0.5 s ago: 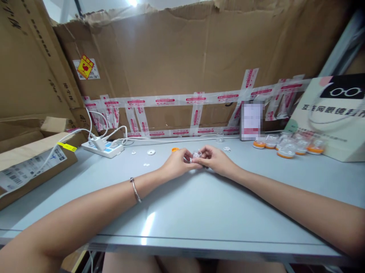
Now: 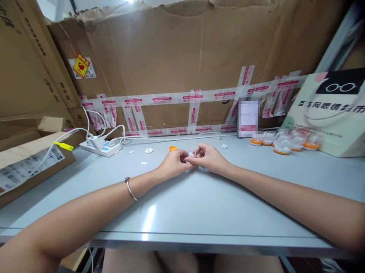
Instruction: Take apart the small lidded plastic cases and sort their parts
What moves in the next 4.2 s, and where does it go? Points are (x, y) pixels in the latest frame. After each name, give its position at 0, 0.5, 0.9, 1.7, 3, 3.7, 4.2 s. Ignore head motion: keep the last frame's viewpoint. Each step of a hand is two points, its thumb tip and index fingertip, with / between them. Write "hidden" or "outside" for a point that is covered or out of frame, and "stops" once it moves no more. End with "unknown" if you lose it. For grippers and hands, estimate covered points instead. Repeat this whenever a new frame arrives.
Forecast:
clear plastic case lid: (192, 155) (194, 150) (228, 135) (223, 134) hidden hidden hidden
white lens basket holder: hidden hidden (190, 156) (190, 156) (190, 142) (198, 134) (193, 144)
white perforated basket cover: hidden hidden hidden hidden hidden (198, 132) (192, 144)
left hand: (196, 166)/(190, 164) (197, 167)/(194, 166) (196, 167)/(194, 166) (196, 167)/(194, 166) (196, 167)/(191, 166) (199, 139)/(204, 137) (193, 150)/(196, 145)
right hand: (186, 161)/(196, 156) (192, 149)/(193, 146) (226, 134)/(231, 128) (223, 129)/(225, 128) (189, 147)/(187, 144) (202, 138)/(204, 141) (197, 143)/(192, 147)

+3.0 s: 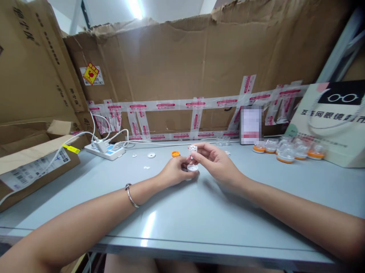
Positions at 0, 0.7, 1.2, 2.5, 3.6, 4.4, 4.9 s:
white lens basket holder: (193, 149) (201, 142) (195, 152) (182, 148) (193, 151) (195, 159) (195, 160)
white perforated basket cover: hidden (201, 140) (195, 152) (207, 153) hidden hidden hidden
white perforated basket cover: hidden hidden hidden (182, 147) (194, 151) (196, 160) (195, 160)
left hand: (198, 173)/(193, 172) (202, 147)/(206, 145) (196, 158)/(198, 152) (186, 150)/(185, 148) (193, 157)/(197, 149) (194, 161)/(193, 161) (194, 163)/(193, 163)
right hand: (191, 154)/(190, 151) (205, 146)/(207, 148) (200, 151)/(195, 154) (206, 152)/(206, 154) (196, 156)/(195, 152) (195, 157)/(193, 160) (194, 157)/(192, 161)

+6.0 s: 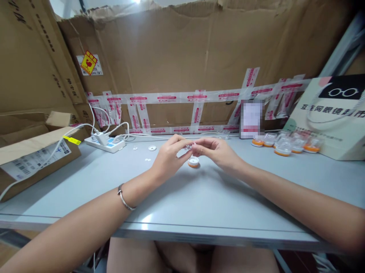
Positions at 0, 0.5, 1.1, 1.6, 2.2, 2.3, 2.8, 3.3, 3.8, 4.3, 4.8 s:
white round case insert: (194, 161) (194, 161) (194, 161) (194, 161) (194, 161) (194, 161) (194, 161) (198, 147) (184, 147) stops
white lens basket holder: (191, 146) (229, 142) (227, 147) (227, 148) (236, 149) stops
left hand: (193, 151)/(196, 146) (195, 153)/(195, 144) (193, 152)/(195, 147) (193, 152)/(194, 149) (189, 147)/(192, 148) (189, 146)/(192, 148) (197, 171)/(194, 153) (197, 169)/(194, 155) (197, 172)/(193, 162) (197, 172)/(195, 164) (195, 169)/(191, 170)
right hand: (195, 146)/(192, 148) (225, 139)/(226, 138) (226, 139)/(228, 140) (222, 149)/(225, 149) (200, 150)/(195, 144) (198, 152)/(192, 148) (197, 158)/(195, 152) (195, 151)/(195, 149) (185, 149)/(184, 140) (197, 173)/(194, 164) (192, 173)/(196, 168)

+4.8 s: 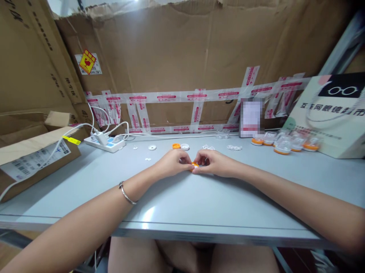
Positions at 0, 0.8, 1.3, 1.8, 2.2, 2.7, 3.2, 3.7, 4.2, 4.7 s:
orange round case base: (194, 165) (194, 167) (193, 167) (195, 167) (192, 169) (190, 168) (189, 167) (188, 165) stops
tiny white gear: (192, 164) (165, 160) (150, 158) stops
left hand: (195, 168)/(192, 168) (173, 155)/(174, 157) (151, 153)/(148, 156) (198, 167)/(199, 168) (194, 167)/(197, 169) (192, 168)/(192, 169) (154, 151)/(154, 155) (148, 156)/(146, 156) (175, 155)/(175, 156) (184, 161)/(181, 163)
right hand: (193, 172)/(197, 166) (193, 172)/(197, 167) (193, 172)/(196, 167) (195, 171)/(197, 166) (193, 172)/(197, 168) (192, 172)/(195, 169) (190, 172)/(190, 167) (188, 170)/(189, 165) (186, 166)/(185, 163) (185, 167)/(187, 166)

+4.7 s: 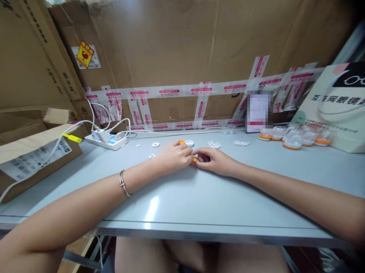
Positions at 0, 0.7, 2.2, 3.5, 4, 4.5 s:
orange round case base: (194, 160) (194, 159) (192, 160) (155, 138) (156, 143) hidden
left hand: (190, 157)/(186, 160) (192, 158)/(187, 159) (144, 147)/(143, 148) (159, 140)/(157, 136) (158, 147)/(156, 141) (167, 141)/(165, 136)
right hand: (191, 164)/(192, 163) (191, 164)/(193, 163) (192, 164)/(193, 160) (194, 169)/(195, 152) stops

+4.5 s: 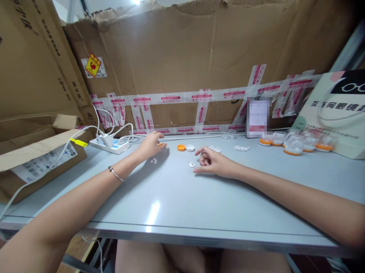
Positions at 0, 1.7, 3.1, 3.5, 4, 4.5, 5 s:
small white gear disc: (192, 165) (139, 149) stops
orange case base with white basket: hidden (238, 172) (194, 167) stops
clear plastic case lid: hidden (239, 163) (196, 160) (196, 161) (196, 161) (195, 160) (195, 158)
left hand: (169, 146)/(167, 140) (137, 147)/(139, 142) (202, 177)/(199, 167) (202, 177)/(195, 168) stops
right hand: (194, 170)/(196, 157) (234, 166)/(238, 164) (194, 168)/(187, 159) (194, 169)/(190, 152) (196, 167)/(191, 154) (192, 168)/(191, 162) (198, 160)/(189, 154)

